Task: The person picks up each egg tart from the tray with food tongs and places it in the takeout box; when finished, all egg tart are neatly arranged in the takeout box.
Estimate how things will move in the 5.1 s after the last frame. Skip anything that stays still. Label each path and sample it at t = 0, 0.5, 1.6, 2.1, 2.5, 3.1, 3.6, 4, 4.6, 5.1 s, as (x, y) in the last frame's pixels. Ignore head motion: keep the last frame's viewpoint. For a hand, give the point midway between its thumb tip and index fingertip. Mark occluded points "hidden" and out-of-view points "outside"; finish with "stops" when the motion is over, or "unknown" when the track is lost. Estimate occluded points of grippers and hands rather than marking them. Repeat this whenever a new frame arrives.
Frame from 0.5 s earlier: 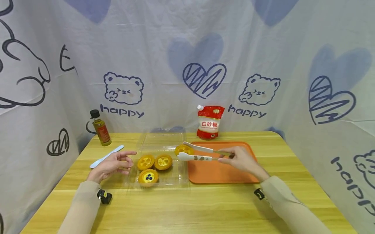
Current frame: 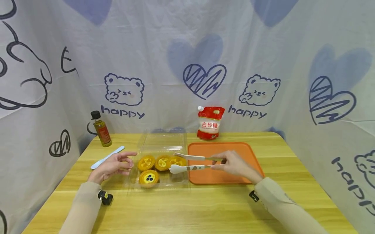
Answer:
white-tipped food tongs: (200, 162) (198, 165) (193, 165) (195, 165) (200, 161) (209, 159) (222, 155) (232, 154) (247, 148) (257, 148)
egg tart with yellow fruit: (178, 164) (176, 169) (172, 176) stops
right hand: (207, 161) (205, 162) (200, 163) (202, 161) (206, 159) (216, 157) (227, 156) (236, 156) (249, 152) (259, 152)

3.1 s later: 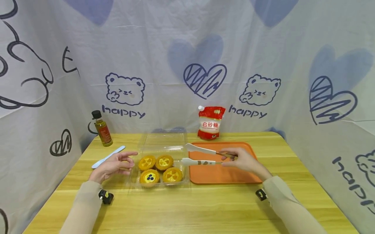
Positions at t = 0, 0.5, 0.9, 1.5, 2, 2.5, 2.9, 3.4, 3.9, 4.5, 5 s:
white-tipped food tongs: (210, 157) (223, 153) (232, 153) (247, 148) (257, 148) (264, 147) (267, 150) (267, 154) stops
right hand: (217, 156) (228, 155) (237, 155) (249, 151) (259, 151) (264, 153) (265, 156) (267, 159) (268, 161) (269, 162) (269, 159)

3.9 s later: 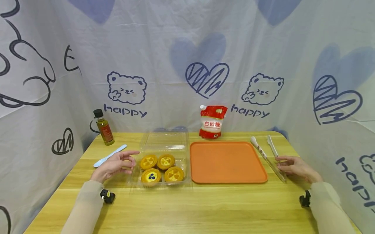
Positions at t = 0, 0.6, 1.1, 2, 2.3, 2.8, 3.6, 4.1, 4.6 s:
left hand: (139, 155) (139, 155) (139, 155) (139, 154) (141, 151) (143, 145) (144, 142) (144, 140) (142, 136)
right hand: (270, 161) (271, 162) (271, 159) (235, 158) (219, 159) (199, 154) (188, 145) (187, 142) (187, 139)

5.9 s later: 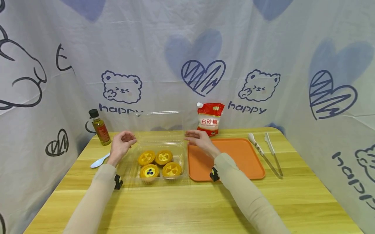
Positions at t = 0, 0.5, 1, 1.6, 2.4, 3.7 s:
clear plastic takeout box: (159, 154) (159, 155) (159, 157) (157, 161) stops
left hand: (137, 137) (137, 139) (132, 140) (133, 146) (132, 155) (131, 162)
right hand: (185, 135) (185, 132) (185, 136) (184, 146) (184, 156) (184, 163)

